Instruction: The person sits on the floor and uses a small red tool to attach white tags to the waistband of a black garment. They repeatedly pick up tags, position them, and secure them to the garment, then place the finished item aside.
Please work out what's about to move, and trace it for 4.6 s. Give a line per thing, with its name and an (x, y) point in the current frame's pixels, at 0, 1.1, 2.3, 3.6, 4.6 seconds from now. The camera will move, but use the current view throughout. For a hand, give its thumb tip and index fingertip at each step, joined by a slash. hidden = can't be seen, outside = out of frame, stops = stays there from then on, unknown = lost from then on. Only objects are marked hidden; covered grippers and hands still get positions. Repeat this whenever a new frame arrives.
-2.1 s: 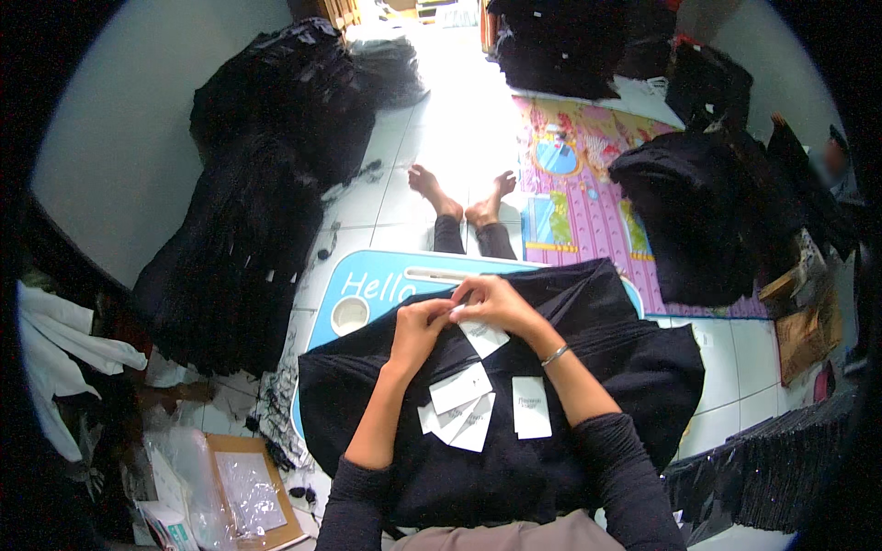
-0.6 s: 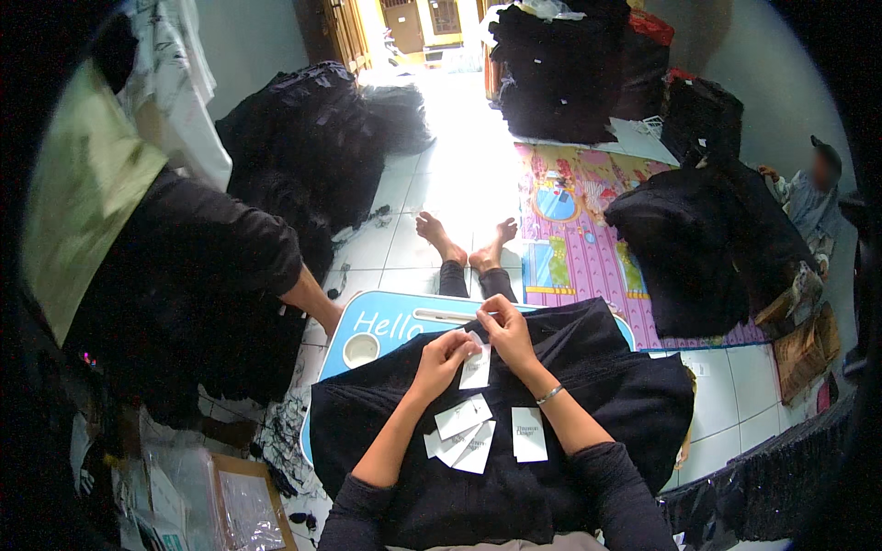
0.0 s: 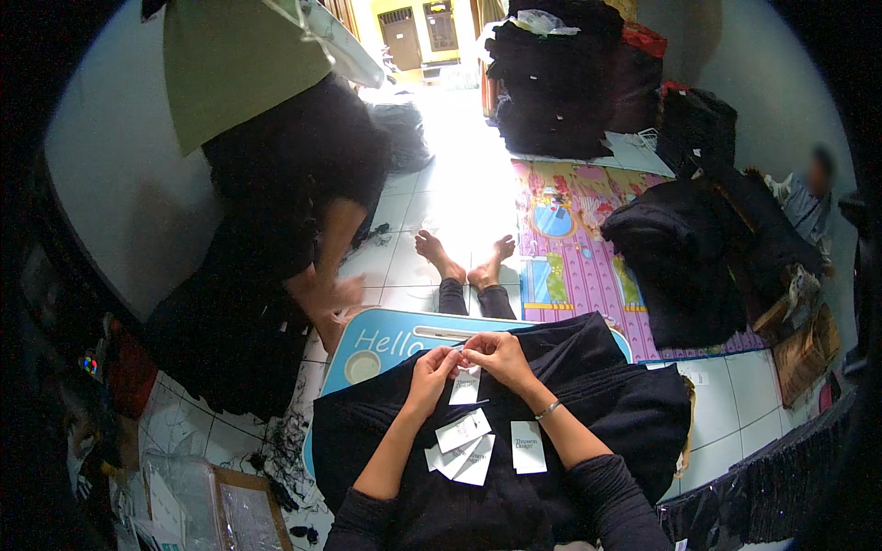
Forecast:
white hang tag: (466, 386) (487, 437) stops
white hang tag: (528, 446) (528, 446) (530, 448) (460, 358) (461, 351)
left hand: (456, 352)/(464, 356) (449, 372)/(438, 383) (438, 341)/(434, 335) (465, 350)/(465, 341) (466, 344)/(464, 327)
right hand: (466, 352)/(466, 351) (517, 394)/(516, 370) (531, 457)/(535, 424) (487, 314)/(487, 316) (471, 338)/(475, 336)

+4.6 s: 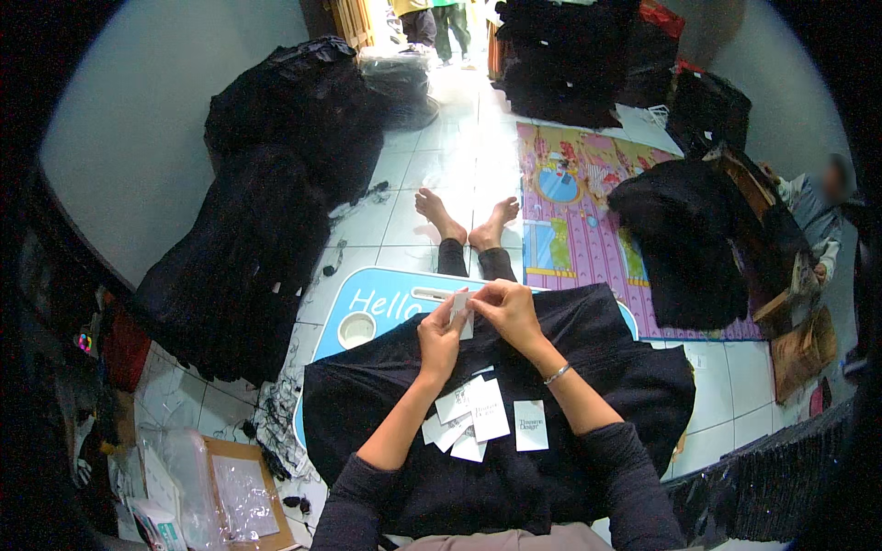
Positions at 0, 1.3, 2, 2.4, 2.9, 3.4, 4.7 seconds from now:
stack of black garments: (496, 416) (496, 418) (496, 417) (496, 416) (499, 404) (502, 401) (497, 394)
white hang tag: (462, 315) (518, 330) (509, 339) (503, 342) (482, 343) (478, 344) (477, 329)
left hand: (466, 309)/(466, 290) (458, 328)/(453, 327) (451, 332)/(449, 329) (454, 332)/(450, 327) (446, 330)/(445, 326) (456, 318)/(458, 307) (459, 313)/(462, 317)
right hand: (472, 302)/(476, 300) (483, 306)/(486, 311) (473, 322)/(478, 325) (468, 325)/(472, 325) (453, 324)/(453, 317) (451, 318)/(451, 318) (466, 307)/(470, 307)

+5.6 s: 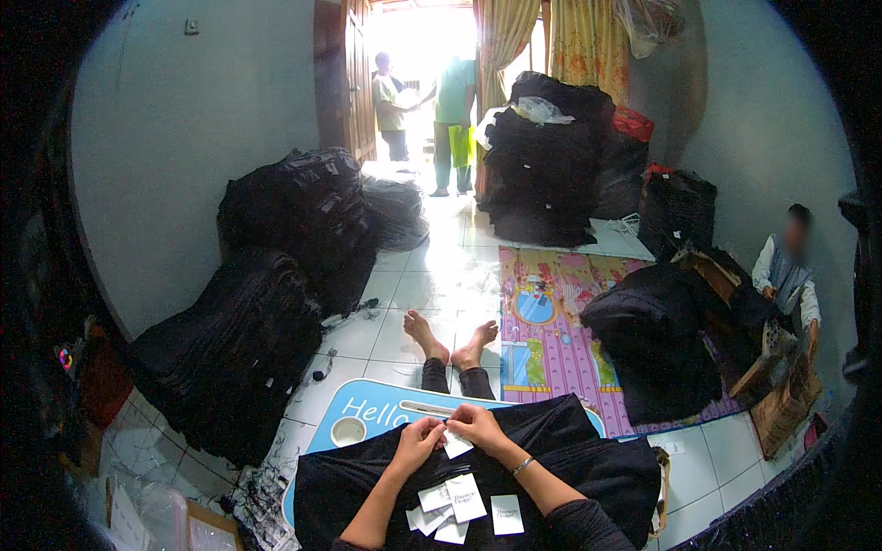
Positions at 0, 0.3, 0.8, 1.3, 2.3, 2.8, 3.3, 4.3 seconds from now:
white hang tag: (456, 442) (457, 443) (457, 447) (454, 447) (453, 444) (469, 469) stops
left hand: (443, 427)/(444, 429) (443, 427)/(443, 429) (434, 423)/(436, 425) (439, 430)/(438, 430) (434, 438)/(413, 421) (416, 485)/(423, 468) (422, 503)/(414, 472) (423, 509)/(410, 473)
right hand: (448, 424)/(451, 423) (447, 422)/(451, 421) (442, 429)/(443, 428) (441, 431)/(445, 431) (443, 443)/(447, 418) (544, 296)/(540, 275) (545, 442)/(550, 417) (551, 449)/(550, 436)

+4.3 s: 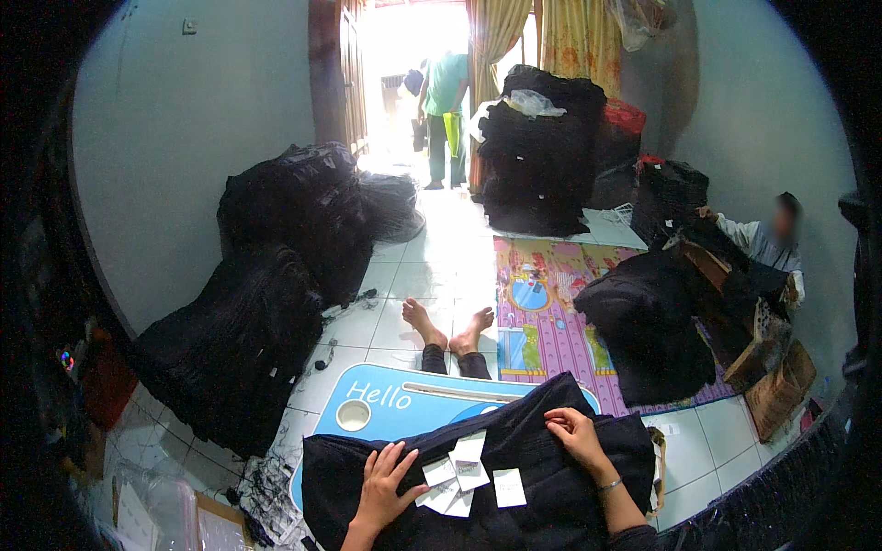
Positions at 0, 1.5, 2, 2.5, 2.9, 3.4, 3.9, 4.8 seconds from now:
stack of black garments: (477, 482) (480, 491) (470, 453) (485, 458) (493, 456) (486, 461) (476, 450) (498, 340)
blue Hello lap table: (452, 444) (452, 444) (452, 444) (452, 444) (452, 444) (466, 472) (465, 462) (487, 372)
small stack of white tags: (509, 488) (509, 488) (509, 488) (631, 412) hidden hidden hidden hidden
left hand: (427, 488)/(414, 453) (342, 529)/(296, 498) (328, 452)/(296, 425) (317, 447)/(304, 430) outside/(351, 477) (342, 511)/(356, 489) (272, 482)/(288, 477) (430, 478)/(398, 441)
right hand: (549, 427)/(547, 415) (616, 469)/(628, 455) (564, 448)/(588, 417) (627, 420)/(642, 404) (644, 477)/(655, 456) (615, 503)/(639, 477) (561, 545)/(551, 532) (522, 472)/(535, 440)

